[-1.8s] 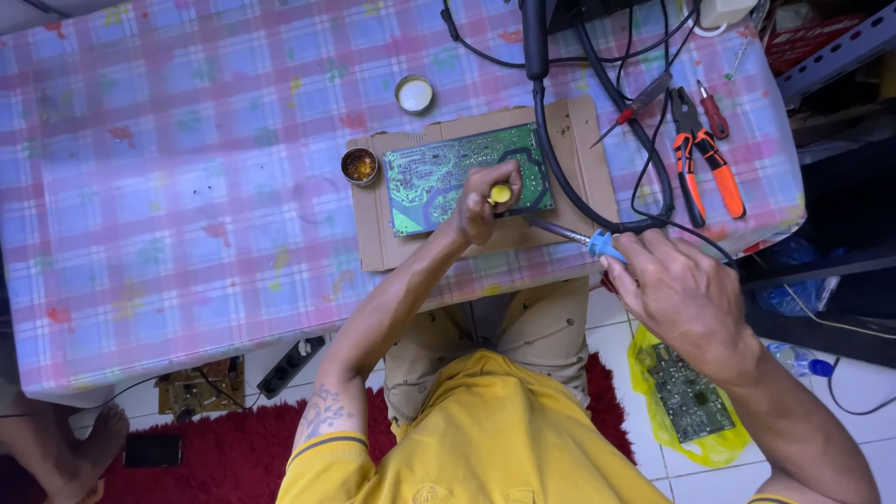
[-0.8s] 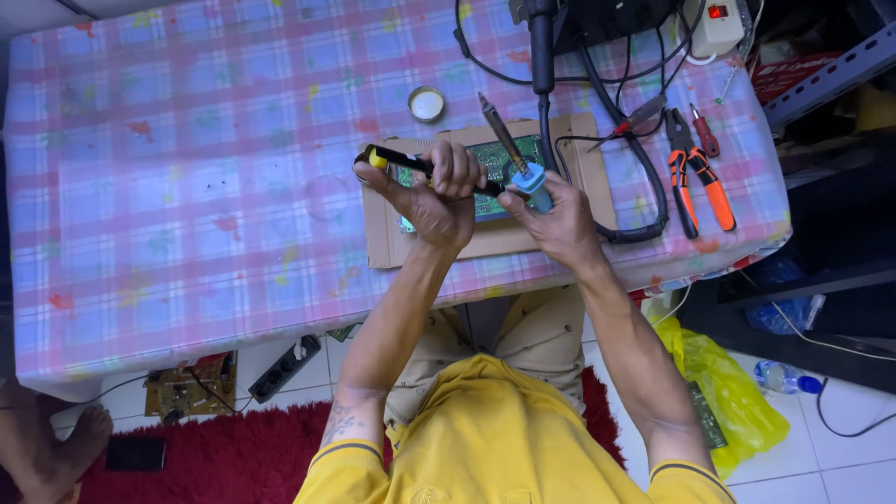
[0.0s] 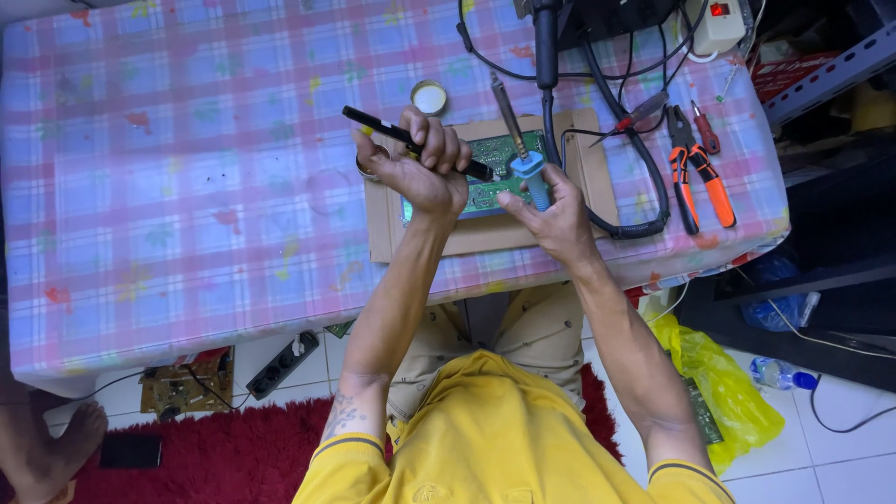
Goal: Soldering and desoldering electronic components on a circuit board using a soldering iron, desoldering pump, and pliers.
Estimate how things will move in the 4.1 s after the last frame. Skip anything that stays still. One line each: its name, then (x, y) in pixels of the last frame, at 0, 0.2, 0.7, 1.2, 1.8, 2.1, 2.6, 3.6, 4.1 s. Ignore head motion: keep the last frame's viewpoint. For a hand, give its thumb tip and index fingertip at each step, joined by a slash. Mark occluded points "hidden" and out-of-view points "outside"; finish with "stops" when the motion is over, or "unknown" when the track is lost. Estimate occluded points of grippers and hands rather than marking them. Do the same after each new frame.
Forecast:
black and yellow desoldering pump: (419, 143) (404, 134) (439, 180) (446, 185) (439, 201) (446, 201) (442, 199) (432, 167) (455, 169)
blue-handled soldering iron: (528, 167) (561, 160) (582, 182) (585, 187) (595, 184) (578, 205) (583, 244) (569, 222) (569, 220)
green and brown circuit board: (475, 179) (475, 179) (474, 180) (473, 178) (472, 198) stops
left hand: (360, 138)/(417, 143) (364, 125)/(399, 105) (478, 227)/(453, 144) (470, 238)/(452, 128) (463, 258)/(449, 150) (469, 258)/(455, 155) (473, 261)/(456, 157) (409, 160)/(442, 190) (446, 159)/(466, 170)
right hand: (503, 197)/(519, 184) (537, 183)/(542, 172) (542, 208)/(568, 202) (548, 210)/(570, 210) (558, 205)/(584, 207) (557, 224)/(580, 228) (582, 260)/(596, 247) (570, 237)/(583, 223) (570, 232)/(581, 217)

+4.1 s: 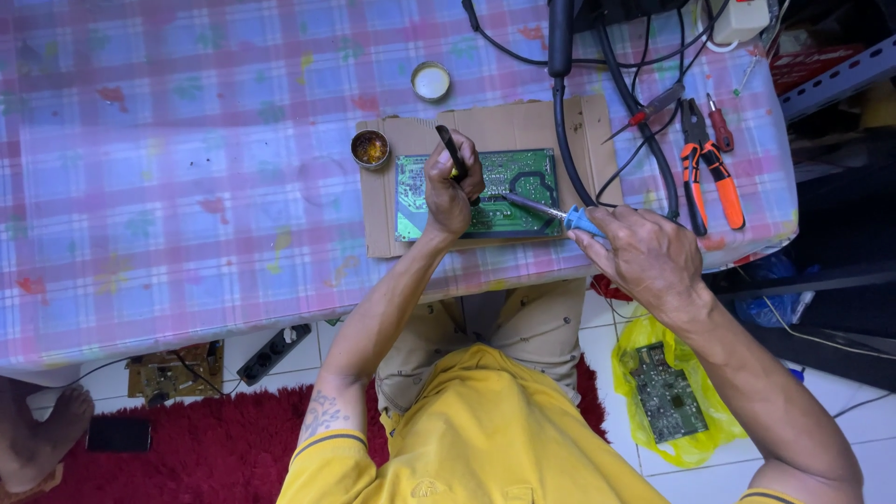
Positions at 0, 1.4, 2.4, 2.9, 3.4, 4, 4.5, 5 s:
black and yellow desoldering pump: (458, 162) (460, 154) (488, 132) (503, 163) (427, 124) (432, 158) (463, 148) (478, 134)
blue-handled soldering iron: (577, 220) (568, 207) (569, 208) (609, 226) (589, 209) (584, 211) (582, 211) (578, 199)
left hand: (448, 151)/(469, 164) (449, 145)/(473, 159) (475, 117)/(500, 129) (486, 159)/(516, 166) (417, 133)/(433, 106) (405, 147)/(445, 172) (453, 133)/(476, 153) (468, 117)/(492, 140)
right hand: (577, 232)/(589, 217) (574, 217)/(588, 210) (575, 220)/(584, 203) (605, 242)/(638, 237) (592, 222)/(604, 213) (586, 225)/(600, 217) (583, 221)/(598, 215) (579, 209)/(595, 203)

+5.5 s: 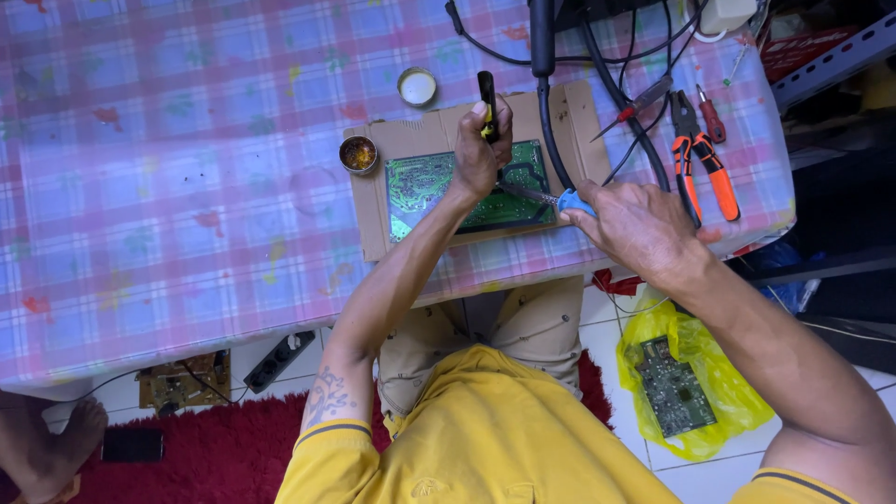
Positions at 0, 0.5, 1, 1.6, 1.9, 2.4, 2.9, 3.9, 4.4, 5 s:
black and yellow desoldering pump: (491, 123) (502, 144) (378, 132) (393, 165) (408, 162) (436, 139) (469, 123) (418, 125) (440, 121) (454, 119)
blue-handled soldering iron: (568, 202) (588, 225) (579, 208) (554, 208) (553, 209) (554, 200) (554, 204) (638, 215) (599, 177) (599, 177)
left hand: (481, 102)/(505, 131) (490, 133)/(519, 151) (355, 126)/(381, 106) (349, 169)/(409, 172) (374, 163)/(431, 169) (416, 120)/(449, 154) (463, 111)/(481, 112) (426, 110)/(409, 86) (452, 129)/(449, 109) (486, 141)/(474, 116)
right hand: (569, 211)/(584, 201) (586, 242)/(616, 231) (584, 222)/(597, 214) (554, 222)/(570, 211) (556, 218)/(572, 215) (558, 209)/(569, 203) (551, 220)/(570, 192) (644, 238)/(655, 223) (602, 195)/(615, 180) (653, 126)/(630, 97)

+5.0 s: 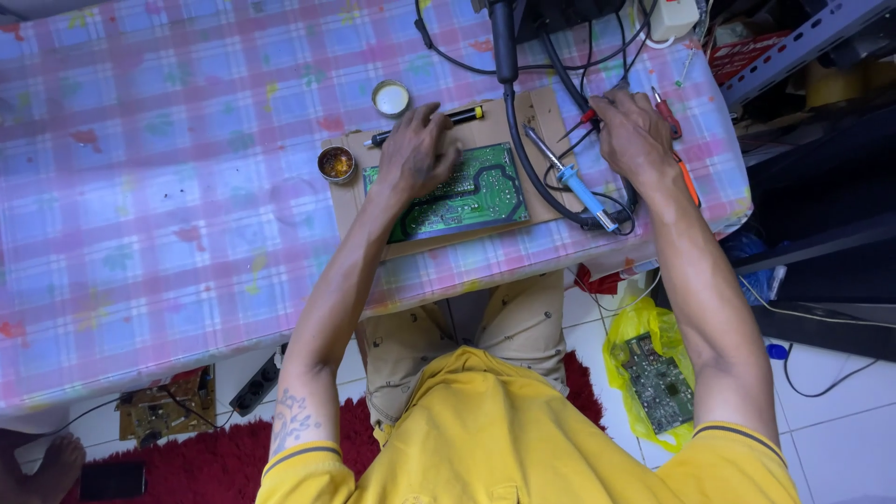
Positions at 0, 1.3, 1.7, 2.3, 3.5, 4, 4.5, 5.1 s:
blue-handled soldering iron: (567, 175) (567, 175) (586, 150) (577, 162) (560, 171) stops
green and brown circuit board: (447, 193) (427, 180) (425, 181) (421, 184) (429, 180) (421, 183) (391, 192) (430, 200)
long screwdriver with red and dark handle: (589, 116) (596, 135) (599, 152) (591, 161) (600, 185) (555, 258) (532, 274) (478, 226)
small yellow transformer: hidden hidden hidden hidden hidden (444, 194) (416, 214) (405, 176)
left hand: (458, 144)/(446, 121) (460, 233)/(435, 125) (458, 235)/(429, 126) (457, 233)/(428, 127) (460, 227)/(429, 120) (407, 188)/(371, 180) (398, 216)/(358, 151) (368, 224)/(415, 121)
right hand: (614, 124)/(591, 99) (595, 160)/(601, 141) (581, 175)/(599, 162) (571, 174)/(589, 170) (586, 212)/(610, 184) (565, 284)/(552, 246) (547, 299)/(529, 272) (498, 251)/(476, 228)

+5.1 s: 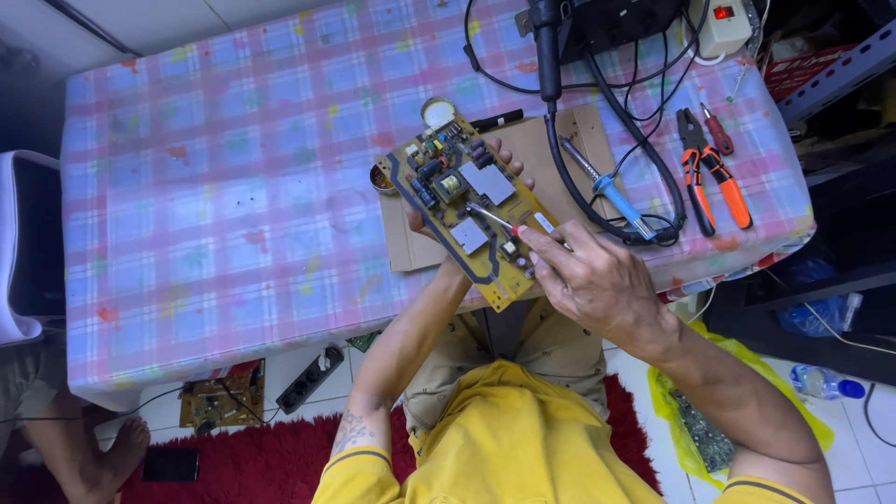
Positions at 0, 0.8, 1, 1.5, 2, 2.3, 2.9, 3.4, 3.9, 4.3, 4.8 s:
green and brown circuit board: (473, 210) (479, 208) (481, 210) (488, 211) (479, 211) (443, 209) (415, 154) (474, 154) (450, 181) (474, 207) (475, 208)
long screwdriver with red and dark handle: (519, 231) (515, 215) (520, 229) (527, 231) (540, 215) (557, 212) (524, 238) (546, 229) (574, 251) (595, 267) (527, 210)
small yellow transformer: (451, 186) (478, 187) (480, 192) (492, 194) (507, 155) (532, 159) (496, 187) (523, 209) (552, 232) (575, 250) (500, 201)
left hand: (415, 229)/(462, 136) (440, 223)/(504, 149) (440, 226)/(501, 148) (464, 218)/(511, 157) (452, 213)/(480, 159) (399, 230)/(453, 148) (415, 161)/(420, 89) (506, 206)/(481, 88) (483, 231)/(460, 122) (500, 254)/(500, 164) (506, 258)/(485, 163)
right hand: (537, 256)/(517, 234) (527, 234)/(508, 215) (528, 246)/(507, 198) (524, 226)/(492, 180) (535, 199)/(515, 143) (553, 197)/(543, 153) (516, 224)/(514, 194) (524, 237)/(526, 202) (502, 208)/(518, 190) (565, 268)/(587, 248) (500, 221)/(507, 188)

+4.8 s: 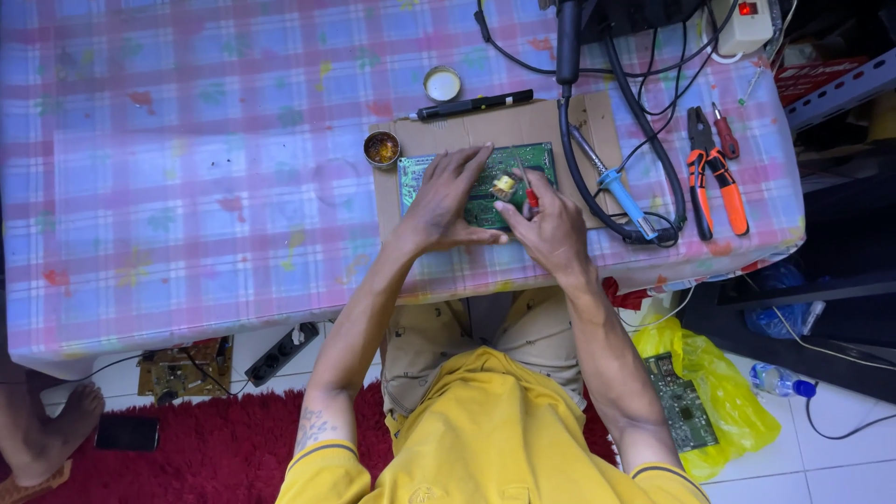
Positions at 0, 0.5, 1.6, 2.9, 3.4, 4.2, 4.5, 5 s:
long screwdriver with red and dark handle: (532, 199) (520, 201) (518, 156) (508, 218) (501, 220) (511, 209) (508, 213) (501, 207)
small yellow transformer: (504, 186) (485, 187) (477, 141) (482, 162) (476, 162) (472, 165) (470, 150) (467, 152)
left hand: (505, 246)/(492, 143) (488, 200)/(488, 166) (472, 153)/(462, 104) (471, 170)/(475, 138) (463, 159)/(477, 143) (482, 179)/(476, 149) (464, 155)/(468, 135) (450, 150)/(463, 141)
right hand: (502, 207)/(514, 173) (488, 211)/(497, 173) (482, 163)/(490, 131) (503, 220)/(496, 182) (497, 226)/(493, 191) (500, 222)/(506, 186) (498, 226)/(503, 191) (498, 216)/(494, 185)

